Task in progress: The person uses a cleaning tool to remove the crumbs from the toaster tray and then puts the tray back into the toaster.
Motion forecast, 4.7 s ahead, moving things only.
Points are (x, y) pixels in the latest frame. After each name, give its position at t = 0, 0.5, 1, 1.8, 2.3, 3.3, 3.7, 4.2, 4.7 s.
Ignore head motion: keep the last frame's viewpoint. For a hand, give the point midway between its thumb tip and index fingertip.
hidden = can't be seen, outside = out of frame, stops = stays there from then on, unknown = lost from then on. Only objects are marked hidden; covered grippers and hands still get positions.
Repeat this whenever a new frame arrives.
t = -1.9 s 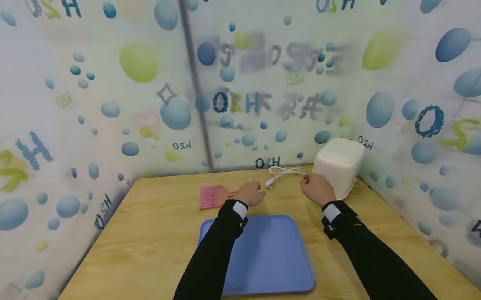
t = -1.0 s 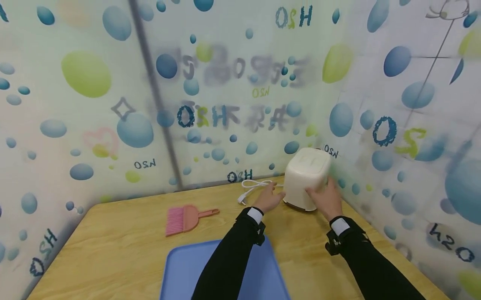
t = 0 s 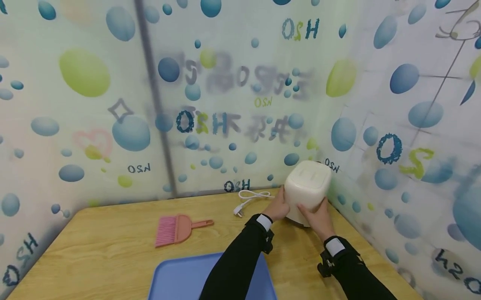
white toaster: (307, 190) (306, 192) (300, 193) (297, 196) stops
left hand: (292, 195) (292, 198) (286, 201) (276, 213) (286, 216) (284, 221) (283, 221) (279, 224) (274, 230)
right hand: (317, 198) (315, 200) (308, 203) (303, 195) stops

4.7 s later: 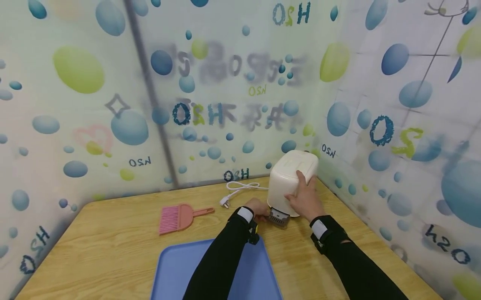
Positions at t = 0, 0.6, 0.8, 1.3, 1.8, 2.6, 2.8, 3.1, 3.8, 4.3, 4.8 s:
metal crumb tray: (279, 218) (276, 219) (276, 220) (275, 220) (275, 221) (272, 222) (272, 223) (270, 224) (266, 224) (260, 220) (250, 211)
left hand: (272, 216) (268, 218) (268, 218) (268, 219) (268, 220) (264, 225) (262, 225) (259, 227) (252, 231) (247, 228) (241, 221)
right hand: (299, 183) (299, 183) (299, 183) (305, 188) (292, 225) (280, 235) (278, 236) (274, 238) (269, 240) (263, 238) (256, 229)

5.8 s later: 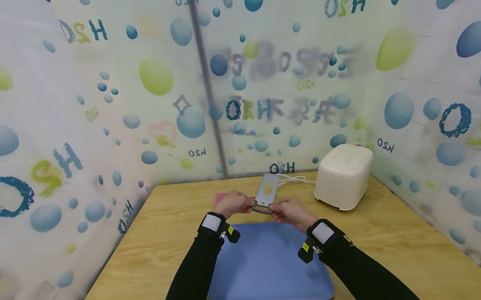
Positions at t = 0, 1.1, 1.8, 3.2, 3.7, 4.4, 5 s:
metal crumb tray: (266, 193) (249, 189) (246, 186) (231, 196) (234, 203) (229, 203) (227, 204)
left hand: (260, 204) (245, 198) (235, 191) (215, 194) (215, 198) (211, 200) (208, 199)
right hand: (276, 207) (255, 203) (244, 202) (278, 197) (274, 195) (260, 196) (250, 198)

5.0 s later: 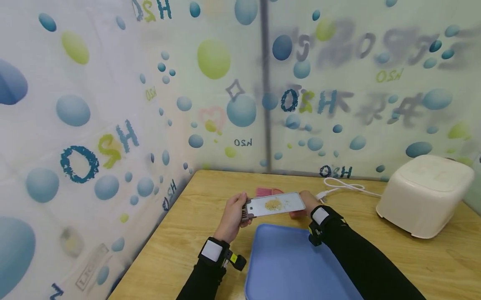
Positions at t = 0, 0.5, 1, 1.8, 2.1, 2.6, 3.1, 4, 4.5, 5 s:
metal crumb tray: (274, 205) (272, 205) (270, 205) (271, 206) (272, 206) (271, 207) (272, 207) (286, 209) (292, 213) (296, 213)
pink hand brush: (273, 192) (273, 192) (278, 200) (286, 213) (290, 209) (295, 203) (300, 203) (334, 194) (357, 186) (342, 189)
left hand: (254, 197) (251, 197) (251, 197) (251, 198) (252, 198) (252, 199) (254, 199) (266, 199) (273, 202) (277, 202)

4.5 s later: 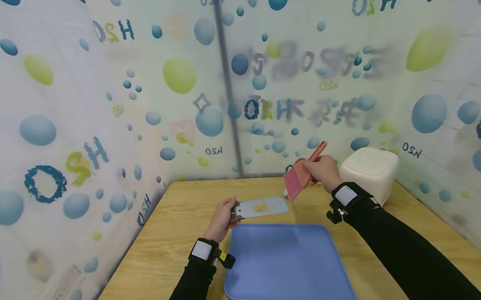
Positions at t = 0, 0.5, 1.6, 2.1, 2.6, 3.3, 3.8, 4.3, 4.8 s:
pink hand brush: (301, 173) (285, 174) (258, 196) (263, 199) (270, 200) (281, 202) (288, 202) (295, 202) (301, 202)
right hand: (310, 164) (293, 163) (265, 186) (269, 189) (274, 181) (285, 184) (294, 183) (301, 183) (306, 183)

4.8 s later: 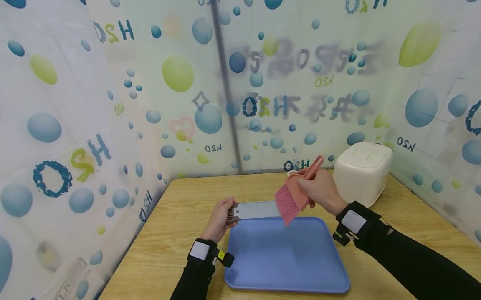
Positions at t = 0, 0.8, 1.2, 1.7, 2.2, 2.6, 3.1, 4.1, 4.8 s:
pink hand brush: (295, 193) (300, 192) (297, 187) (271, 184) (255, 193) (255, 196) (259, 196) (275, 196) (280, 193)
right hand: (302, 176) (309, 175) (304, 170) (279, 166) (260, 176) (262, 179) (266, 179) (284, 177) (292, 179)

